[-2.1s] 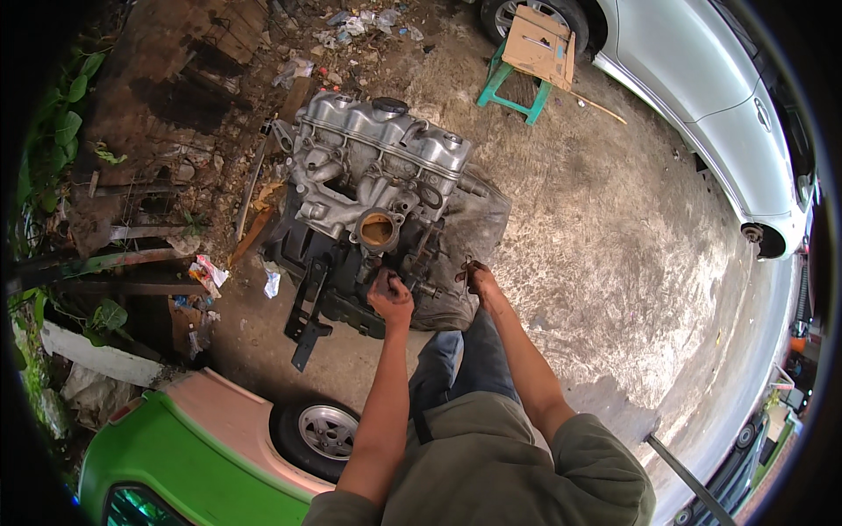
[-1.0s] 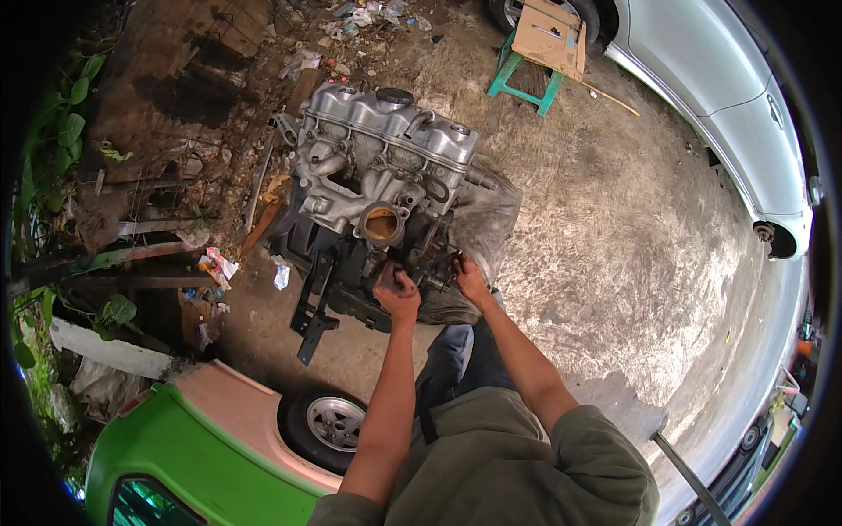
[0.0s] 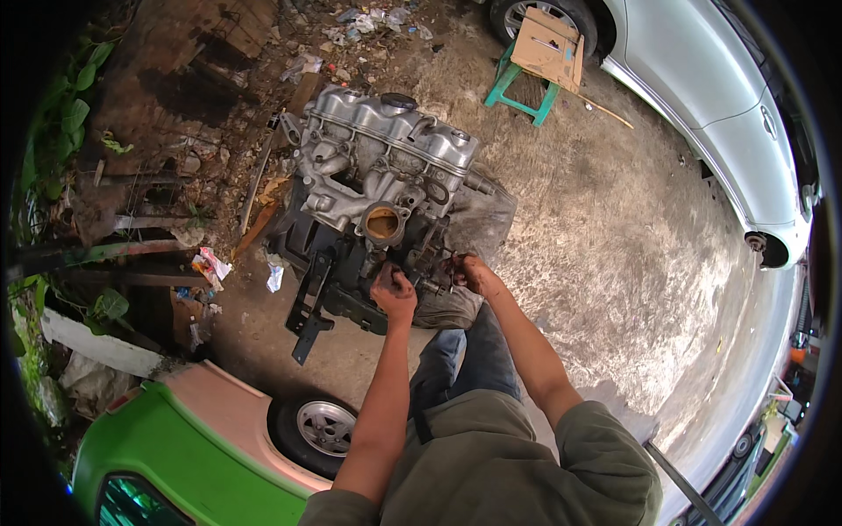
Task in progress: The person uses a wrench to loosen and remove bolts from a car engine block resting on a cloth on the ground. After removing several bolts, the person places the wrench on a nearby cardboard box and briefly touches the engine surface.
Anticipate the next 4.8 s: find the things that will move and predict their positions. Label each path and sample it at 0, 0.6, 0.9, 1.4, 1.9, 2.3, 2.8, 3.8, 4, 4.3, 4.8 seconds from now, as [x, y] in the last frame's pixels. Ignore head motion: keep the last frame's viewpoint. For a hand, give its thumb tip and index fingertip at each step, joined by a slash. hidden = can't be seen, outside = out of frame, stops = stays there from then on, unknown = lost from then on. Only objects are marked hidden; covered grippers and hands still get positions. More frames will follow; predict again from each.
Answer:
right hand: [454, 261]/[449, 262] [458, 259]/[456, 261] [465, 260]/[461, 255] [454, 260]/[448, 260] [448, 267]/[451, 264] [451, 256]/[448, 261] [469, 260]/[466, 259] [449, 267]/[455, 253] [453, 271]/[457, 254] [454, 265]/[456, 260] [451, 260]/[454, 269]

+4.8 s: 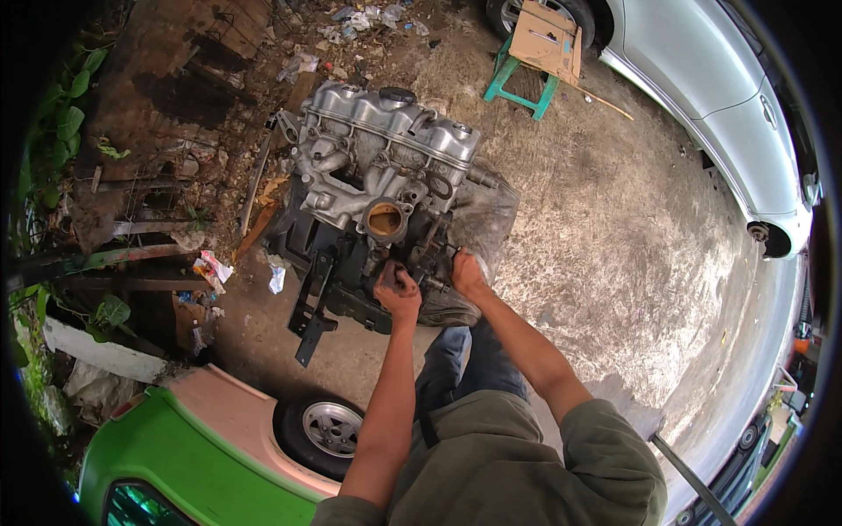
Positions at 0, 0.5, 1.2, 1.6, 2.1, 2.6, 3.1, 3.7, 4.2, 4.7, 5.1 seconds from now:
metal wrench: [455, 258] [470, 256] [460, 263] [458, 260] [457, 259] [470, 259] [457, 261] [458, 261] [455, 266] [475, 262] [461, 260]
right hand: [455, 256]/[458, 265] [466, 246]/[469, 247] [452, 263]/[454, 263] [454, 260]/[455, 260] [453, 262]/[457, 264] [466, 247]/[464, 253] [450, 262]/[449, 264] [454, 260]/[457, 261] [452, 260]/[452, 265] [471, 249]/[468, 253] [455, 267]/[453, 263]

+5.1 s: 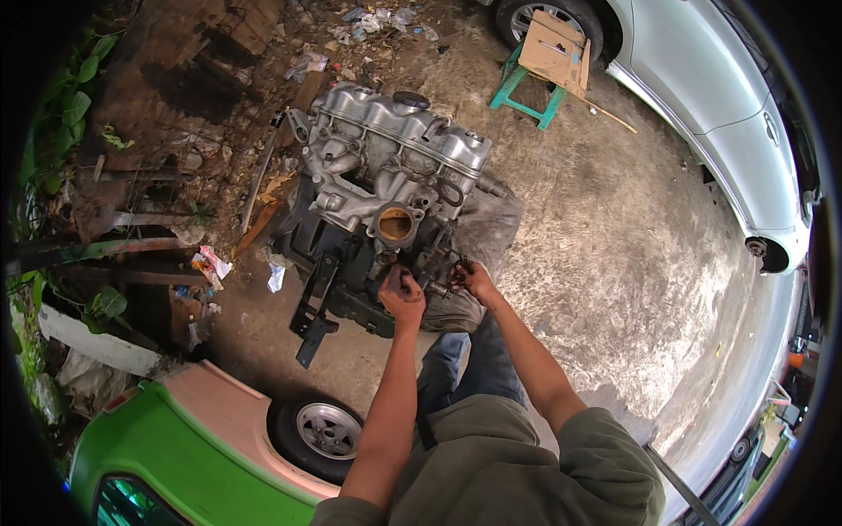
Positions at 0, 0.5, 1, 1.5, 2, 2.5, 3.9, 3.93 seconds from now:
right hand: [457, 273]/[455, 269] [456, 267]/[455, 270] [458, 274]/[462, 267] [461, 271]/[462, 268] [470, 252]/[464, 257] [458, 270]/[455, 271] [469, 261]/[464, 255] [471, 258]/[465, 250]

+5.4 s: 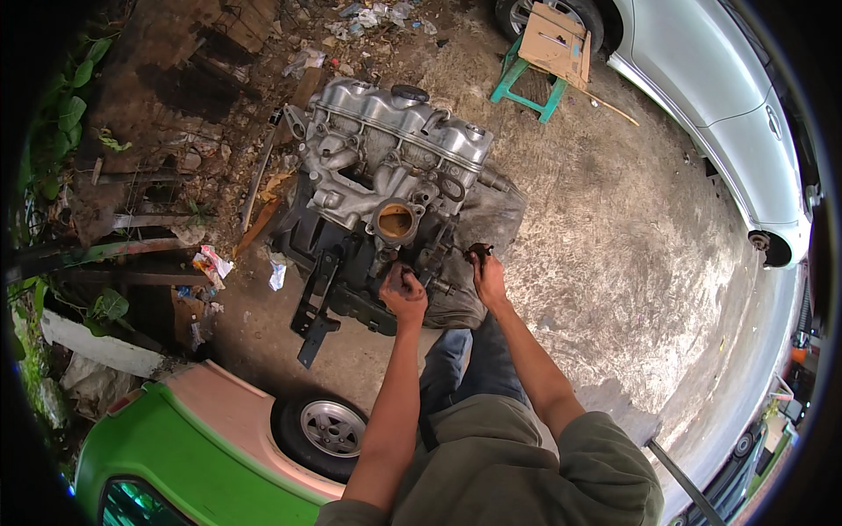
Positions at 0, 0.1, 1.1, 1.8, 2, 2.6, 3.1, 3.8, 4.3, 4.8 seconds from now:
metal wrench: [479, 254] [479, 254] [476, 251] [481, 258] [480, 259] [474, 265] [480, 235] [487, 253] [476, 264] [477, 252]
right hand: [475, 255]/[475, 252] [475, 255]/[475, 252] [469, 236]/[468, 242] [475, 253]/[476, 252] [473, 257]/[476, 252] [470, 271]/[472, 256] [472, 237]/[471, 240] [479, 251]/[480, 251] [471, 271]/[474, 254] [470, 238]/[469, 241]

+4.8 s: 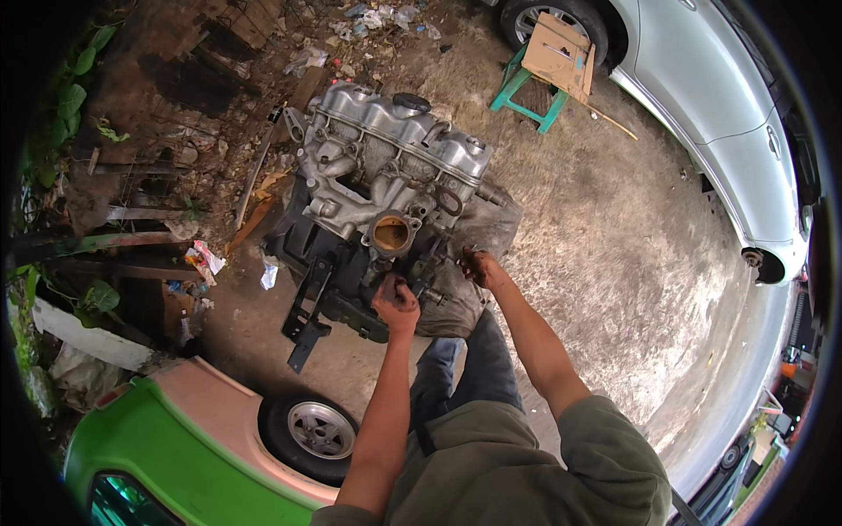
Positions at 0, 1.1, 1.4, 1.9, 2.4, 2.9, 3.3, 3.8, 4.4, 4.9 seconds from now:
metal wrench: [470, 262] [468, 281] [466, 280] [483, 245] [482, 265] [480, 267] [468, 277] [471, 261] [480, 266] [464, 284]
right hand: [464, 248]/[462, 251] [462, 284]/[465, 270] [466, 298]/[465, 269] [469, 254]/[469, 251] [480, 250]/[476, 255] [470, 264]/[471, 262] [462, 277]/[467, 265] [465, 245]/[463, 253] [474, 263]/[474, 262] [459, 286]/[465, 274]

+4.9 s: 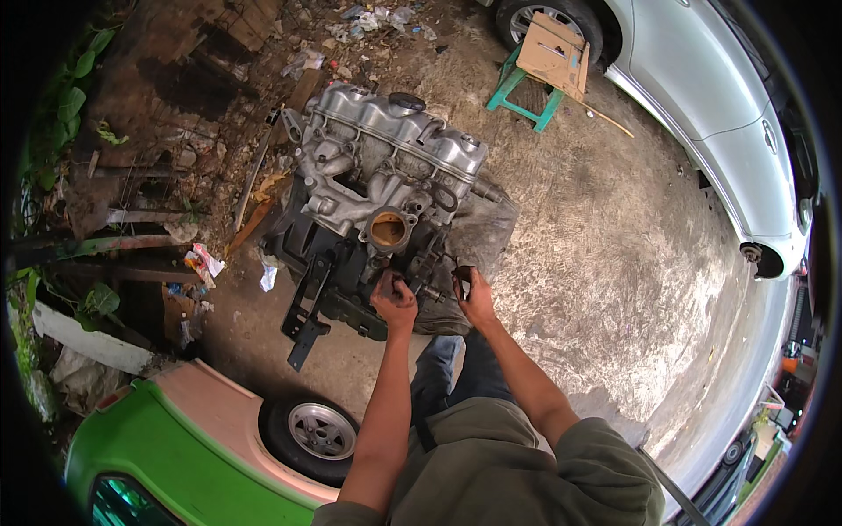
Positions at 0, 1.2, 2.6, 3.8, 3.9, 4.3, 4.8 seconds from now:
metal wrench: [462, 281] [470, 263] [464, 277] [476, 256] [478, 247] [476, 263] [475, 242]
right hand: [457, 283]/[463, 271] [466, 248]/[462, 254] [457, 277]/[461, 268] [469, 245]/[466, 255] [471, 243]/[467, 252] [464, 260]/[469, 256] [465, 244]/[464, 248]

